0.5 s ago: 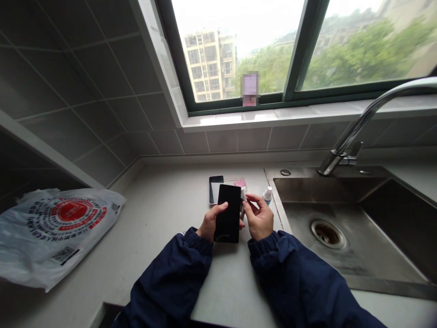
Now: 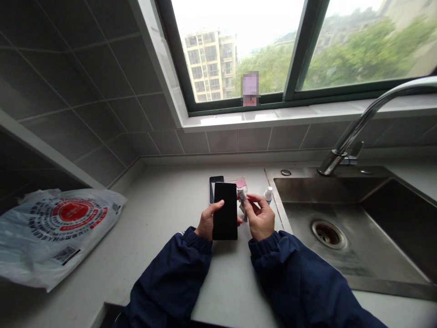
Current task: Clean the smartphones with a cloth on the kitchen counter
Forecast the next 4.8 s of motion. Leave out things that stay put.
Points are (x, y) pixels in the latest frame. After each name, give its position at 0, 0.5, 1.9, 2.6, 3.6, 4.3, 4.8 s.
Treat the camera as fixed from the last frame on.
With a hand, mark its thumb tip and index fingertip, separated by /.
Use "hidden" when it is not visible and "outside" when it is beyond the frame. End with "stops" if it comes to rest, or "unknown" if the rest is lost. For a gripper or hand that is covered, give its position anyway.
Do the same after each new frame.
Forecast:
light gray cleaning cloth: (242, 200) (242, 202) (248, 213) (244, 204) (244, 200) (233, 203) (226, 205)
left hand: (222, 200)/(239, 201) (222, 202)/(239, 205) (226, 208)/(246, 219) (227, 207)/(245, 210) (220, 202)/(238, 200) (218, 198)/(238, 197) (213, 193)/(233, 196)
right hand: (245, 200)/(247, 196) (246, 199)/(246, 198) (253, 199)/(251, 197) (241, 203)/(247, 208) (245, 199)/(247, 201) unknown

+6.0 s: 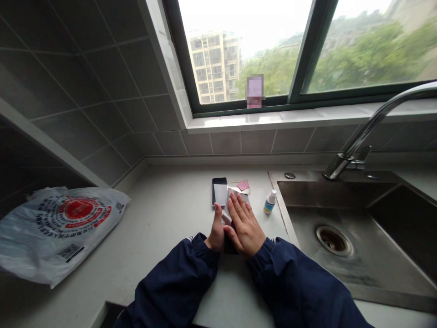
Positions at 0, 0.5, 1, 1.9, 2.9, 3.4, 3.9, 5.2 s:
white smartphone with black screen: (236, 221) (219, 212) (217, 210) (236, 225) (236, 226) (228, 216) (216, 211) (231, 217)
light gray cleaning cloth: (235, 206) (219, 223) (218, 225) (238, 207) (237, 206) (229, 219) (218, 226) (231, 214)
left hand: (217, 202)/(240, 197) (195, 195)/(228, 195) (192, 195)/(223, 193) (224, 205)/(242, 198) (226, 204)/(242, 198) (208, 197)/(236, 201) (191, 195)/(221, 191) (211, 200)/(239, 198)
right hand: (226, 225)/(230, 200) (214, 251)/(211, 221) (214, 250)/(209, 224) (229, 222)/(235, 197) (231, 220)/(236, 196) (217, 241)/(215, 213) (214, 251)/(208, 225) (224, 230)/(224, 205)

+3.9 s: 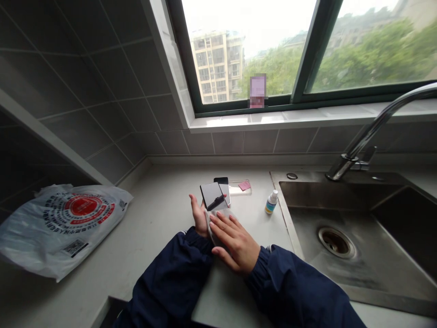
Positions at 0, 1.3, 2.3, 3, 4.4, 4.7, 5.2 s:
white smartphone with black screen: (217, 210) (232, 216) (231, 216) (222, 211) (236, 220) stops
light gray cleaning cloth: (219, 225) (233, 214) (231, 211) (224, 218) (236, 208) (240, 203) (237, 205)
left hand: (193, 194)/(223, 190) (212, 199)/(241, 198) (212, 196)/(234, 191) (200, 194)/(222, 188) (217, 200)/(242, 195) (222, 202)/(244, 195) (219, 201)/(241, 194)
right hand: (215, 249)/(209, 224) (225, 229)/(225, 204) (224, 230)/(227, 203) (218, 240)/(217, 214) (228, 226)/(229, 202) (232, 220)/(237, 197) (229, 224)/(232, 200)

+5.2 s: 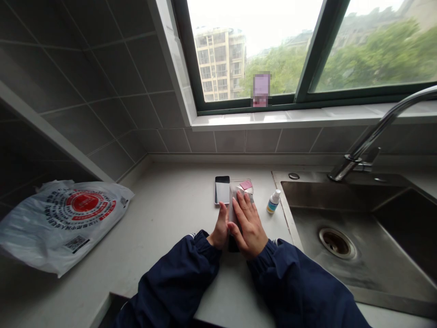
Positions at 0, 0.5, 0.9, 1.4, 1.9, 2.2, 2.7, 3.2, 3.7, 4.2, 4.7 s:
white smartphone with black screen: (239, 221) (227, 212) (222, 207) (220, 207) (223, 209) (227, 211) (233, 214) (239, 219) (234, 214) (222, 207) (220, 207)
light gray cleaning cloth: (239, 204) (228, 214) (223, 219) (220, 221) (223, 219) (228, 216) (232, 212) (238, 203) (233, 208) (225, 216) (223, 220)
left hand: (221, 199)/(244, 193) (206, 193)/(234, 193) (200, 191)/(221, 187) (197, 189)/(218, 187) (202, 190)/(223, 188) (207, 192)/(232, 193) (213, 195)/(240, 195) (221, 199)/(244, 193) (214, 197)/(240, 194) (200, 192)/(221, 185) (195, 192)/(221, 188)
right hand: (231, 223)/(234, 199) (223, 234)/(221, 209) (220, 243)/(217, 215) (219, 246)/(215, 218) (220, 244)/(216, 216) (223, 238)/(220, 211) (226, 231)/(225, 205) (231, 224)/(233, 199) (225, 229)/(226, 204) (221, 237)/(218, 214) (219, 240)/(216, 218)

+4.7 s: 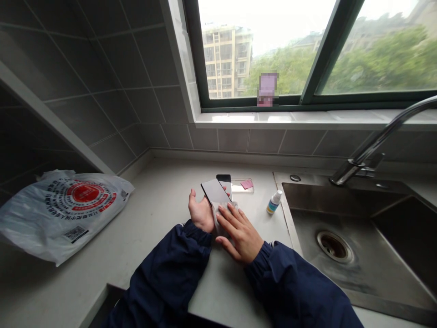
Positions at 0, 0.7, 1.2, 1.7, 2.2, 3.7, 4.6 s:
white smartphone with black screen: (221, 204) (220, 204) (221, 204) (221, 203) (223, 204) (239, 214) (240, 223)
light gray cleaning cloth: (223, 218) (223, 217) (222, 218) (222, 217) (222, 217) (235, 205) hidden
left hand: (196, 188)/(222, 185) (195, 187)/(222, 185) (196, 188)/(222, 185) (195, 187)/(221, 184) (200, 189)/(226, 186) (218, 193)/(244, 191) (234, 200)/(250, 195)
right hand: (219, 237)/(216, 215) (219, 238)/(216, 215) (220, 237)/(216, 216) (219, 237)/(215, 215) (226, 228)/(217, 222) (229, 223)/(230, 198) unknown

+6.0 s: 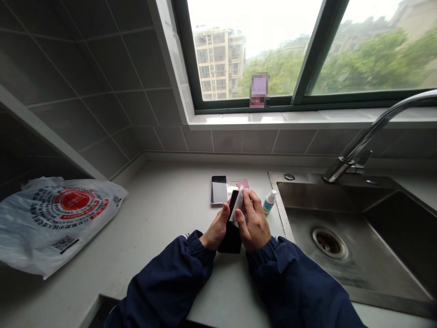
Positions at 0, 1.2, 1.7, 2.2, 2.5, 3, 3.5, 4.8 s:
white smartphone with black screen: (234, 222) (213, 207) (212, 206) (213, 205) (216, 206) (218, 205) (220, 200) (218, 197)
light gray cleaning cloth: (239, 204) (217, 220) (217, 220) (217, 220) (219, 220) (222, 216) (231, 212) (224, 224)
left hand: (227, 201)/(242, 193) (189, 191)/(216, 186) (188, 191)/(217, 188) (190, 192)/(219, 189) (194, 193)/(222, 189) (206, 194)/(224, 190) (215, 192)/(221, 186) (195, 192)/(222, 185)
right hand: (239, 211)/(244, 189) (215, 240)/(209, 222) (212, 246)/(206, 226) (217, 241)/(207, 224) (220, 235)/(210, 221) (224, 231)/(215, 216) (235, 223)/(230, 203) (234, 211)/(232, 205)

